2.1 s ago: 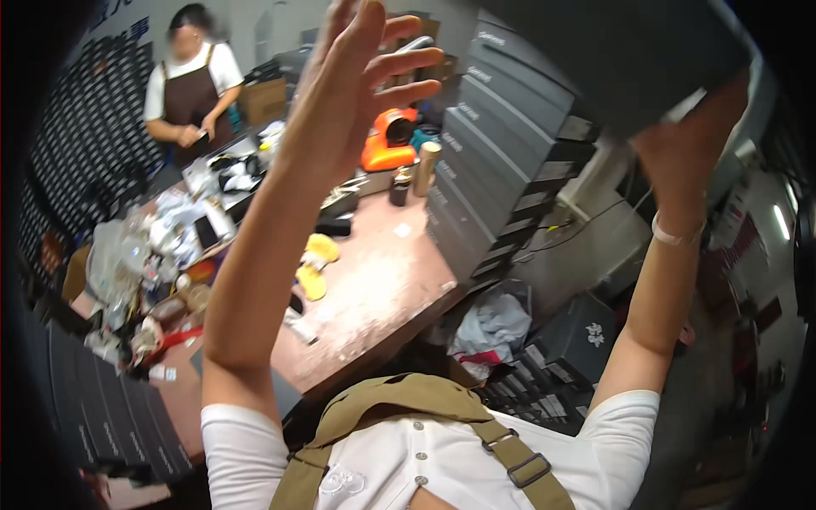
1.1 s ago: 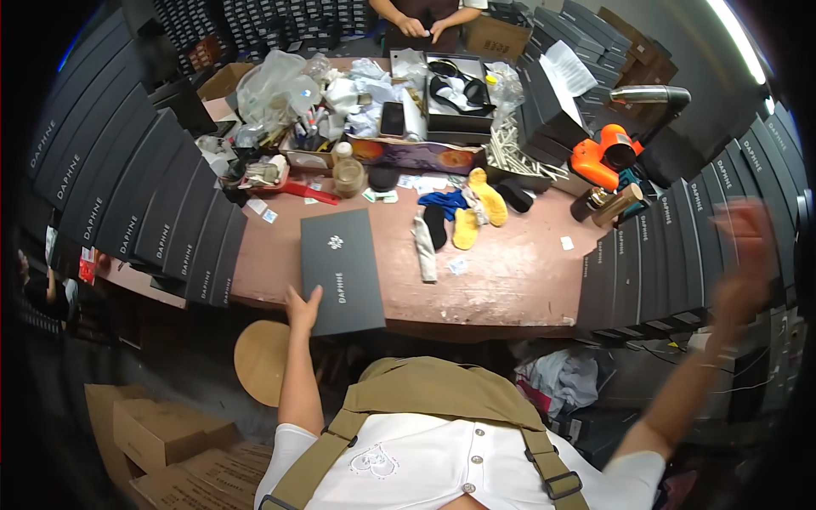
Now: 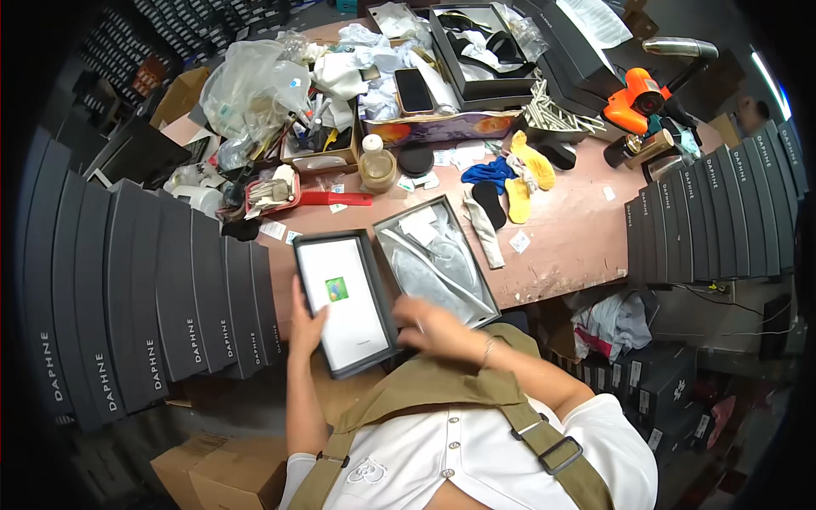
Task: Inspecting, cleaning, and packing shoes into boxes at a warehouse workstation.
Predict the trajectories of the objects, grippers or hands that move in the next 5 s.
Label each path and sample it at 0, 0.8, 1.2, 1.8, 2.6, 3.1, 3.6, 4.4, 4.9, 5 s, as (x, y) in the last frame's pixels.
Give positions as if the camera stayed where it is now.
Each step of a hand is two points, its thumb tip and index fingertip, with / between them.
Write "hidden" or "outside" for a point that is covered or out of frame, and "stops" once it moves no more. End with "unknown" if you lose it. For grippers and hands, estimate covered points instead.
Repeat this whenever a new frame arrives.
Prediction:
dark gray shoebox lid with white lining: (344, 302) (331, 333) stops
white translucent shoe bag: (447, 258) (446, 242) (489, 261) (482, 263) (341, 262) (396, 324) (340, 261) (346, 265) stops
black heeled loafer: hidden hidden (489, 263) (492, 262) (359, 264) (407, 307) (451, 237) (393, 323) (385, 298) (384, 297)
left hand: (330, 313)/(298, 278) (414, 233)/(415, 221) (422, 238)/(408, 212) (420, 245)/(410, 223) (351, 289)/(367, 270) (340, 308)/(348, 306) (327, 307)/(316, 291) (349, 295)/(380, 280) (335, 273)/(371, 266) (341, 272)/(378, 265)
right hand: (410, 332)/(407, 313) (453, 254)/(457, 254) (508, 251)/(501, 245) (526, 256)/(522, 241) (416, 354)/(411, 349) (464, 306)/(450, 287) (483, 278)/(480, 265) (397, 315)/(394, 309) (403, 317)/(381, 297) (397, 317)/(383, 295)

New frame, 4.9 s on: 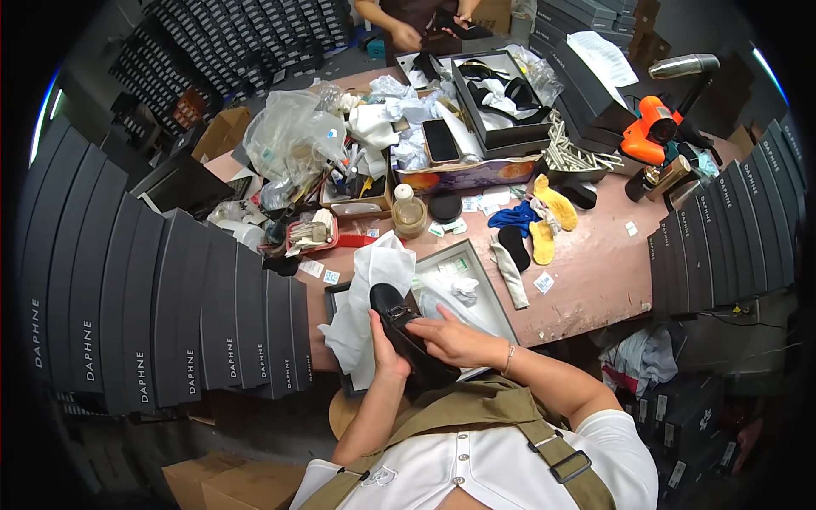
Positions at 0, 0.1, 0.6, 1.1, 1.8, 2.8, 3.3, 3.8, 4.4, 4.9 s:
black heeled loafer: (411, 334) (410, 333) (415, 349) (428, 371) (434, 370) (425, 365) (421, 351) (421, 403) (443, 382) (464, 390)
left hand: (366, 310)/(399, 305) (371, 309)/(406, 304) (372, 321)/(396, 316) (395, 314)/(408, 316) (397, 308)/(409, 314) (387, 314)/(398, 315) (407, 351)/(405, 320) (393, 442)/(402, 395) (418, 404)/(411, 398) (426, 469)/(434, 455)
right hand: (426, 352)/(407, 333) (421, 350)/(409, 331) (392, 354)/(397, 360) (433, 372)/(426, 385) (435, 361)/(438, 360) (399, 369)/(409, 374) (447, 366)/(421, 355) (484, 369)/(400, 372) (503, 404)/(418, 380) (482, 455)/(426, 424)

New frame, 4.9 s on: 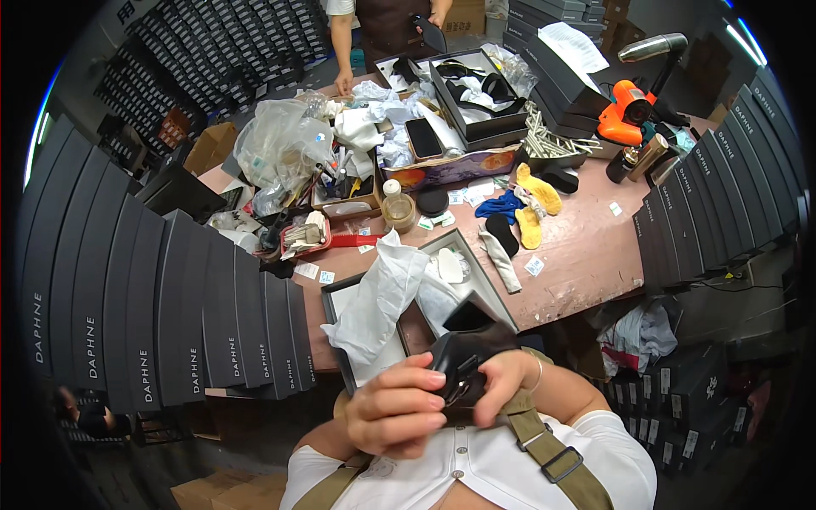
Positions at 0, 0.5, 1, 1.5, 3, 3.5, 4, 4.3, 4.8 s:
black heeled loafer: (465, 357) (462, 382) (473, 381) (471, 369) (429, 349) (417, 352) (431, 342) (430, 341) (439, 337)
crumpled white paper stuffing: (449, 266) (449, 266) (449, 266) (449, 266) (449, 266) (450, 262) (432, 345) (432, 340) (448, 341)
left hand: (437, 437)/(443, 420) (434, 496)/(436, 484) (431, 502)/(432, 484) (443, 462)/(444, 450) (403, 329)/(431, 328) (419, 350)/(429, 340) (426, 339)/(433, 328) (430, 339)/(424, 323) (438, 346)/(423, 321)
right hand: (491, 424)/(432, 399) (525, 446)/(435, 451) (505, 456)/(440, 457) (470, 429)/(439, 429) (441, 356)/(440, 352) (454, 270)/(454, 263) (449, 357)/(440, 336) (449, 352)/(441, 340) (446, 354)/(446, 286)

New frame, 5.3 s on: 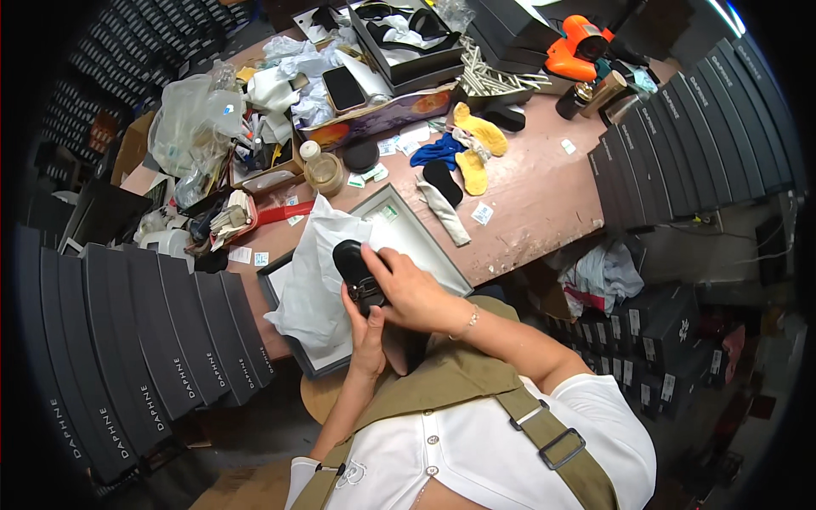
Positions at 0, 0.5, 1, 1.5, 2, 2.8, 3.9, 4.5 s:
black heeled loafer: (374, 298) (392, 287) (400, 299) (383, 297) (383, 297) (391, 294) (393, 316) (334, 312)
black oval cleaning sponge: (444, 182) (436, 179) (444, 184) (436, 159) (453, 129) (491, 117) (370, 252) (373, 293)
white sock-like cloth: (444, 213) (444, 213) (447, 219) (448, 193) (441, 166) (451, 168) stops
blue cloth: (436, 152) (436, 152) (436, 152) (420, 161) (433, 150) stops
left hand: (368, 304)/(350, 280) (336, 283)/(410, 265) (356, 290)/(406, 277) (336, 288)/(395, 283) (344, 284)/(390, 277) (354, 279)/(401, 277) (353, 304)/(402, 300) (291, 286)/(298, 276)
right hand: (385, 301)/(370, 248) (437, 190)/(441, 179) (452, 193)/(451, 176) (442, 170)/(445, 140) (448, 143)/(460, 110) (479, 126)/(489, 111) (379, 281)/(383, 275) (398, 302)/(381, 284)

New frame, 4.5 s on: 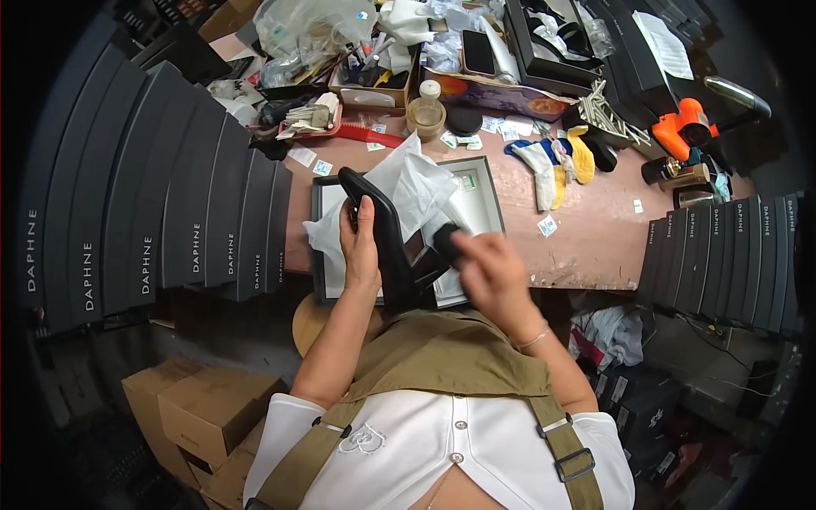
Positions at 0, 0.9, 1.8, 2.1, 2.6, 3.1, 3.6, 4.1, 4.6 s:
black heeled loafer: (389, 245) (375, 252) (396, 251) (390, 257) (380, 258) stops
black oval cleaning sponge: (449, 242) (384, 263) (523, 208) stops
left hand: (362, 200)/(366, 195) (343, 222)/(385, 214) (358, 215)/(410, 220) (347, 220)/(400, 225) (333, 217)/(384, 224) (331, 221)/(380, 228) stops
right hand: (467, 262)/(461, 237) (410, 278)/(391, 263) (451, 249)/(440, 210) (429, 275)/(415, 253) (429, 287)/(411, 266) stops

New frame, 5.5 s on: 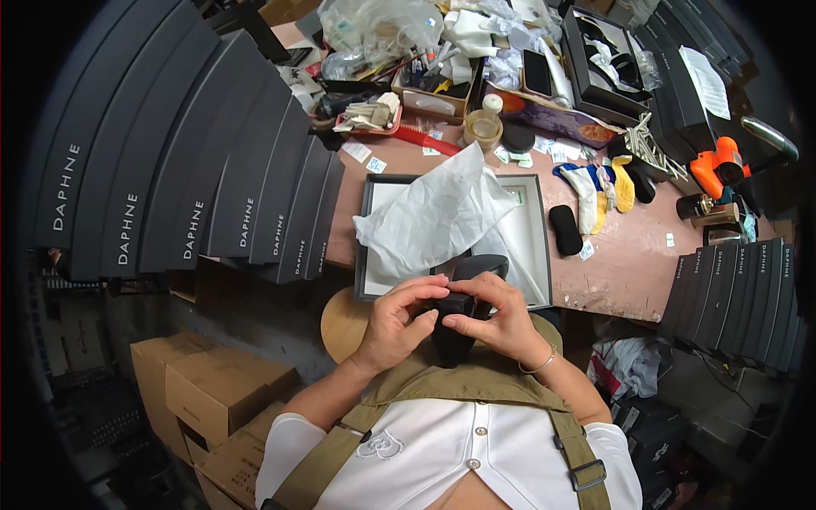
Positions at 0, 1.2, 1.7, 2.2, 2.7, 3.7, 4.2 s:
black heeled loafer: (462, 306) (463, 319) (460, 323) (460, 318) (458, 322) stops
left hand: (434, 314)/(446, 292) (435, 327)/(444, 315) (429, 324)/(442, 314) (435, 330)/(440, 318) (437, 331)/(441, 315) (435, 329)/(442, 321) (430, 327)/(443, 315)
right hand: (447, 323)/(452, 286) (449, 342)/(452, 305) stops

